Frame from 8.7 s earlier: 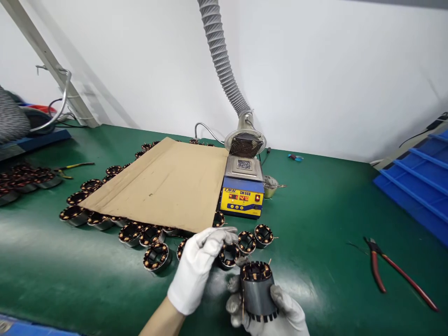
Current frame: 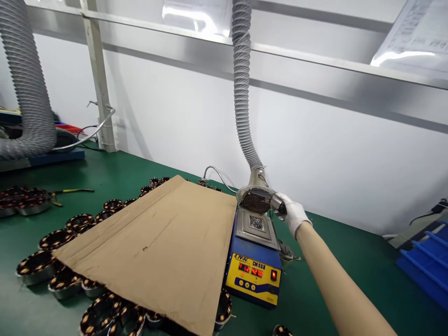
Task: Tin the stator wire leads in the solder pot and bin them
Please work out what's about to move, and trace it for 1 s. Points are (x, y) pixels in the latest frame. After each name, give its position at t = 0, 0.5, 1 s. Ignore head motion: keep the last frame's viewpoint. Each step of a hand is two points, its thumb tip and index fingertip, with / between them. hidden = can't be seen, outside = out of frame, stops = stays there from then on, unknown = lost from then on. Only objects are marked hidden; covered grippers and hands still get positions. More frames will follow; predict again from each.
black stator with copper windings: (279, 205) (290, 252) (299, 302)
right hand: (276, 193)/(274, 198) (275, 259)/(285, 229) (291, 303)/(292, 274)

